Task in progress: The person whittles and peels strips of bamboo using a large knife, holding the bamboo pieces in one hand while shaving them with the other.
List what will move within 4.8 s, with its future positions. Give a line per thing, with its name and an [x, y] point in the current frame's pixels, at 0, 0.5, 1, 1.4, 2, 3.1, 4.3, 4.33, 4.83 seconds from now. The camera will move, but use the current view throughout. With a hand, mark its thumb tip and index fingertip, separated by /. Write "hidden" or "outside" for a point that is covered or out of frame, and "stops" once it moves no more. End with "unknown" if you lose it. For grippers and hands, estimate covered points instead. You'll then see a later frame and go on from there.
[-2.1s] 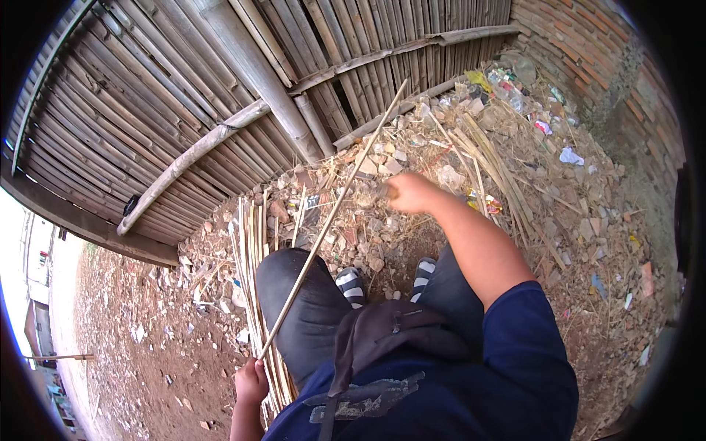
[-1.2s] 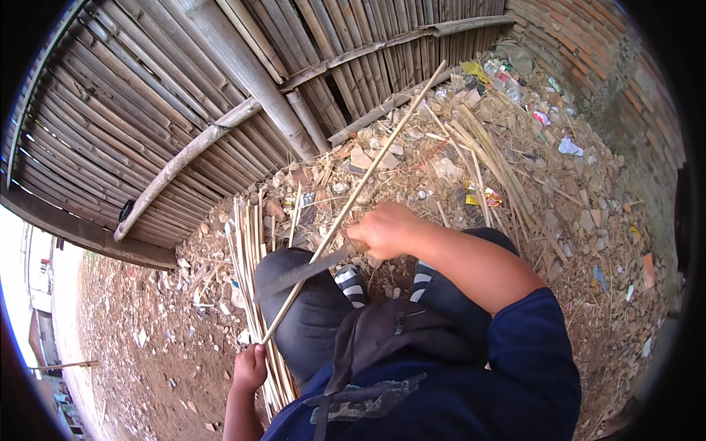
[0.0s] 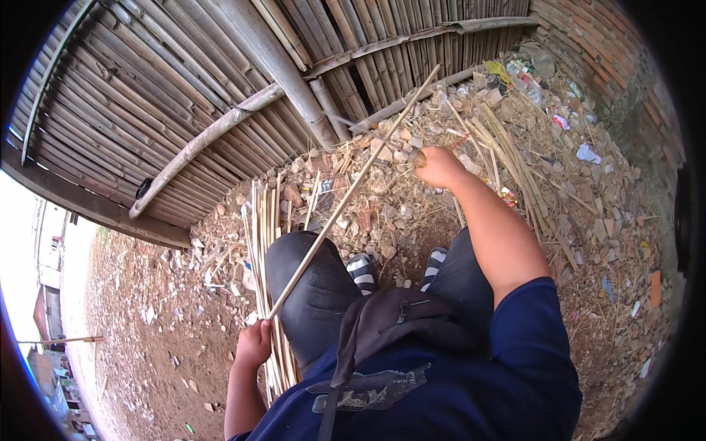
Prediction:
large knife with wooden handle: [381, 139] [378, 139] [355, 157] [364, 163] [361, 160] [333, 197] [336, 199] [334, 205] [331, 209]
thin bamboo strip: [349, 195] [348, 192] [346, 197] [353, 202] [347, 198] [353, 192] [362, 188] stops
left hand: [266, 320]/[266, 333] [265, 319]/[269, 334] [273, 321]/[266, 329] [274, 318]/[268, 324] [271, 323]/[265, 330] [273, 323]/[268, 331] [285, 320]/[276, 329] stops
right hand: [422, 168]/[422, 167] [415, 172]/[416, 171] [400, 180]/[403, 182] [412, 186]/[414, 184] [405, 186]/[405, 181] [390, 204]/[391, 200] [404, 199]/[403, 194] [403, 201]/[401, 195] [397, 208]/[396, 202]

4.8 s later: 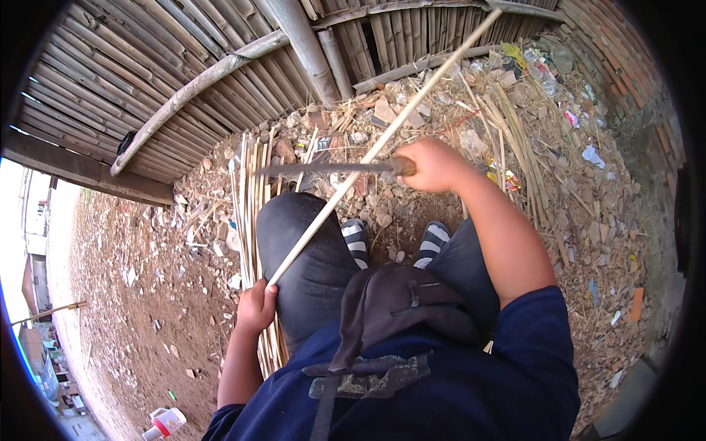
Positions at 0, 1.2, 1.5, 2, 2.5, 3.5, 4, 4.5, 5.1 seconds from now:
large knife with wooden handle: [336, 168] [327, 157] [363, 122] [380, 94] [324, 172] [338, 166] [340, 140] [326, 188] [358, 132]
thin bamboo strip: [373, 151] [357, 140] [365, 155] [362, 139] [369, 148] [371, 153] [363, 148] [364, 151] [365, 157]
right hand: [410, 176]/[410, 170] [403, 169]/[401, 163] [414, 158]/[414, 152] [418, 140]/[422, 133] [397, 176]/[398, 169] [403, 179]/[403, 174] [404, 170]/[402, 165] [399, 186]/[400, 181] [411, 166]/[412, 164]

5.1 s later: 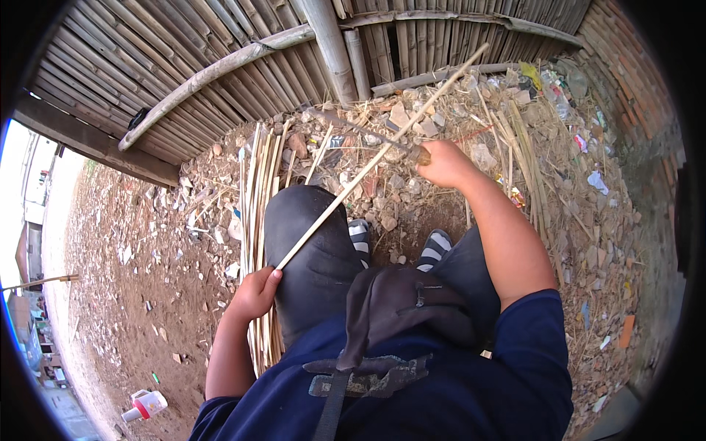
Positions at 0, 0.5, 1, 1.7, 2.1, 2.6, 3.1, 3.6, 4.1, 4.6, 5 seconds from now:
large knife with wooden handle: [372, 133] [388, 123] [377, 121] [340, 179] [332, 184] [349, 157] [380, 126] [397, 127] [394, 125] [356, 138] [347, 159]
thin bamboo strip: [376, 159] [361, 151] [356, 145] [356, 147] [371, 157] [369, 158] [373, 159] [369, 155] [361, 148] [360, 151] [368, 154]
right hand: [420, 171]/[421, 170] [419, 164]/[419, 162] [420, 164]/[420, 160] [409, 189]/[410, 180] [403, 191]/[401, 187] [403, 178]/[406, 177] [416, 169]/[416, 164] [419, 162]/[421, 156] [415, 164]/[416, 160] [408, 171]/[408, 168] [408, 178]/[408, 176]

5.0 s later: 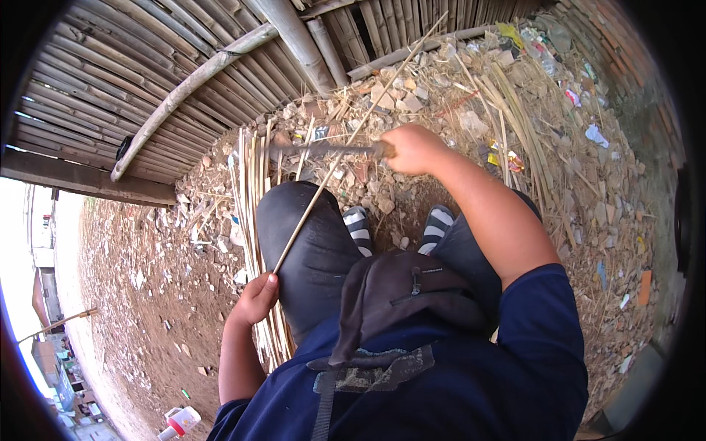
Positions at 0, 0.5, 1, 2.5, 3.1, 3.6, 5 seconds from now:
large knife with wooden handle: [329, 149] [346, 137] [339, 146] [313, 176] [317, 182] [316, 168] [356, 113]
thin bamboo strip: [351, 140] [348, 136] [345, 138] [343, 132] [341, 131] [339, 128] [349, 154]
left hand: [273, 277]/[275, 296] [273, 275]/[273, 295] [272, 276]/[273, 295] [272, 278]/[273, 295] [274, 278]/[276, 292] [276, 278]/[276, 290] [270, 298]/[264, 309]
right hand: [395, 159]/[395, 157] [394, 155]/[395, 153] [391, 159]/[392, 155] [391, 171]/[381, 167] [388, 172]/[383, 169] [382, 166]/[384, 165] [410, 146]/[413, 137]

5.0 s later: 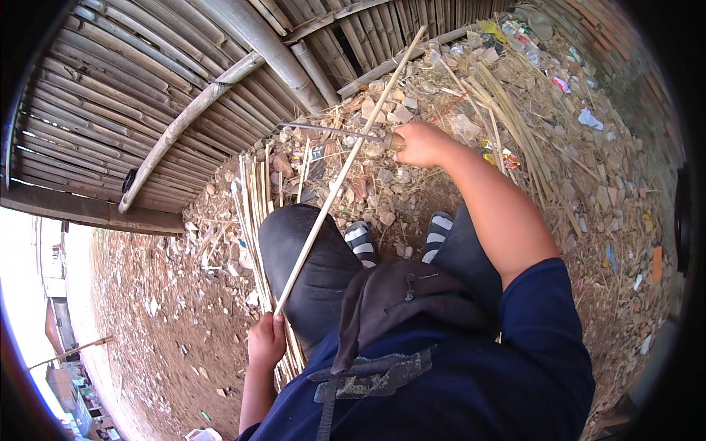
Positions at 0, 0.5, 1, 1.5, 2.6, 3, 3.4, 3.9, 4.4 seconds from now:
large knife with wooden handle: [344, 132] [321, 164] [320, 173] [315, 188] [306, 174] [298, 180] [322, 130] [343, 78] [375, 55]
thin bamboo strip: [343, 172] [332, 170] [333, 166] [343, 165] [332, 146] [326, 148] [341, 149] [326, 139] [250, 230]
left hand: [280, 316]/[275, 327] [274, 311]/[272, 323] [280, 310]/[273, 320] [282, 307]/[275, 316] [282, 299]/[275, 309] [279, 304]/[274, 315] [276, 303]/[270, 312] [270, 318]/[267, 327] [270, 369]/[261, 370]
right hand: [399, 158]/[401, 148] [386, 174]/[385, 168] [385, 177]/[387, 170] [383, 184]/[384, 177] [379, 182]/[376, 175] [376, 178]/[372, 171] [387, 157]/[389, 151] [395, 130]/[403, 123] [405, 113]/[411, 104]

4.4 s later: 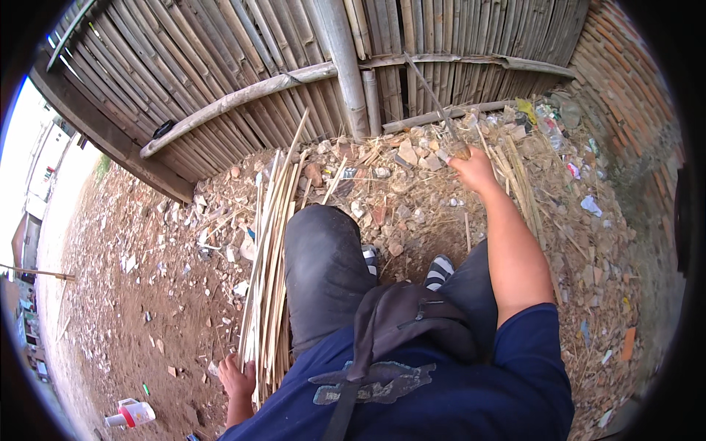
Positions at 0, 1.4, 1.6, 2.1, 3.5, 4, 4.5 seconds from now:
large knife with wooden handle: [438, 106] [450, 69] [483, 61] [525, 248] [533, 300] [542, 276] [490, 258]
thin bamboo strip: hidden hidden hidden hidden hidden [547, 279] [516, 266]
left hand: [243, 360]/[233, 357] [168, 247]/[166, 191] [162, 251]/[159, 189] [161, 248]/[193, 164] [337, 181]/[349, 192] [338, 193]/[344, 194] [373, 207]/[382, 158]
right hand: [447, 160]/[452, 155] [435, 127]/[443, 129] [462, 119]/[474, 126] [518, 270]/[523, 271] [498, 323]/[505, 319] [541, 318]/[549, 313] [542, 308]/[547, 295]

